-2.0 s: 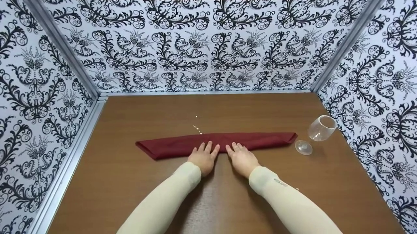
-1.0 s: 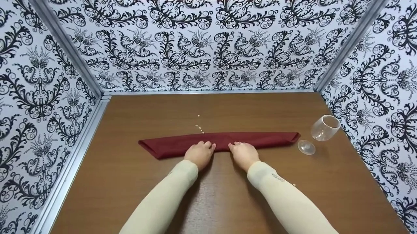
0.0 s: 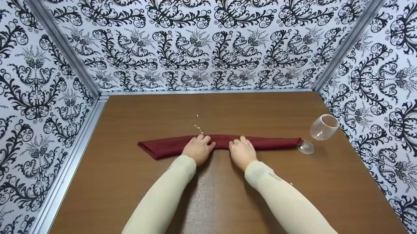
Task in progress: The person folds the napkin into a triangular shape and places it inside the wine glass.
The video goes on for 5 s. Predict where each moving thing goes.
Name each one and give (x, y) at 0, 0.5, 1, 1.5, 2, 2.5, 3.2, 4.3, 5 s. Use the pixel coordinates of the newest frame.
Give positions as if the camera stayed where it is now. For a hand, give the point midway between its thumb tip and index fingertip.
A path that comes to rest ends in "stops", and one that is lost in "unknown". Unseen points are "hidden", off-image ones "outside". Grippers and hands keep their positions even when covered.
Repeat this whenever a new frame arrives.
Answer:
left hand: (214, 148) (216, 149) (216, 149) (216, 147) (211, 144) (209, 144) (212, 146) (209, 145) (205, 147)

